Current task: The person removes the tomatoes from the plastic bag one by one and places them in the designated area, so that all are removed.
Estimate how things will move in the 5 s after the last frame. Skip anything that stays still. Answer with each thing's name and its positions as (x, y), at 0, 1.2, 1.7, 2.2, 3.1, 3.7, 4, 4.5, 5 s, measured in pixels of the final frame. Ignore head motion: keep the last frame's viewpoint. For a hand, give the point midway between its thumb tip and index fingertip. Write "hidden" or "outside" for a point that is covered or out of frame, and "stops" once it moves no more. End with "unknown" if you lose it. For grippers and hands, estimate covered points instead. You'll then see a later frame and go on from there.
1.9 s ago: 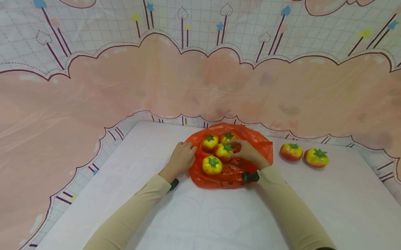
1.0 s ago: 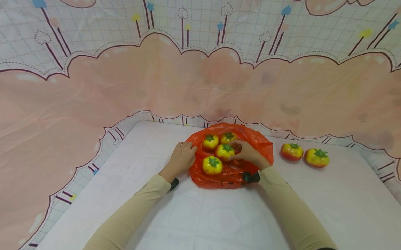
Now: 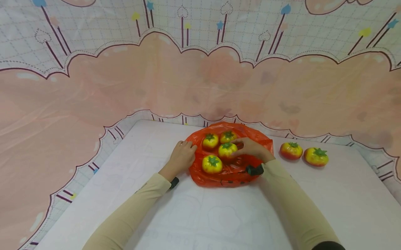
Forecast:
yellow-red tomato: (228, 151) (232, 147) (235, 143) (240, 141) (261, 133) (290, 128) (300, 129) (318, 135) (331, 141)
right hand: (225, 149) (230, 145) (233, 142) (238, 139) (260, 131) (291, 126) (301, 127) (319, 132) (334, 140)

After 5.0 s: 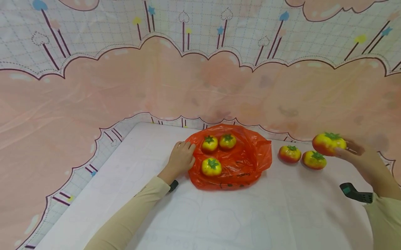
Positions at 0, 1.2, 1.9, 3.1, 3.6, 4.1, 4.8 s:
yellow-red tomato: (329, 144) (342, 159) hidden (341, 174) stops
right hand: (332, 143) (348, 160) unknown

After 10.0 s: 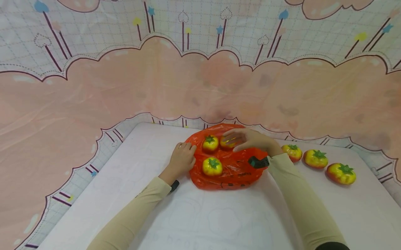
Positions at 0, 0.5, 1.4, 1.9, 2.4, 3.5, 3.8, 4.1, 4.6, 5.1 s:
yellow-red tomato: (212, 167) (212, 167) (212, 167) (212, 167) (212, 166) (218, 151) (218, 147) (220, 145) (225, 147) (233, 150)
right hand: (223, 143) (213, 151) (209, 162) (209, 163) (209, 163) (216, 148) (217, 145) (219, 143) (223, 145) (232, 147)

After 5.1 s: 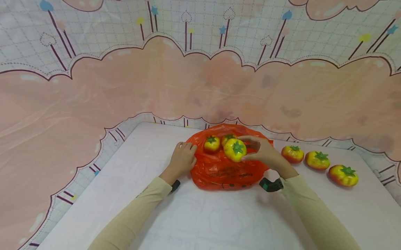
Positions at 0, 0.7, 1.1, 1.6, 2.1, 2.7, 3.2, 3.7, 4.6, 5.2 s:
yellow-red tomato: (235, 150) (249, 154) (259, 156) (270, 157) (282, 161) (297, 166) (304, 169) stops
right hand: (234, 148) (248, 152) (258, 154) (269, 155) (280, 158) (297, 163) (304, 166) (303, 168) stops

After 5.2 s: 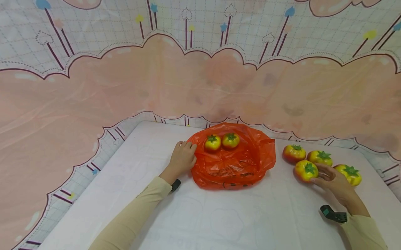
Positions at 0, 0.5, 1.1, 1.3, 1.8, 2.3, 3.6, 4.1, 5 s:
right hand: (306, 170) (310, 170) (311, 171) (310, 171) (314, 169) (321, 159) (285, 129) (257, 127) (229, 131)

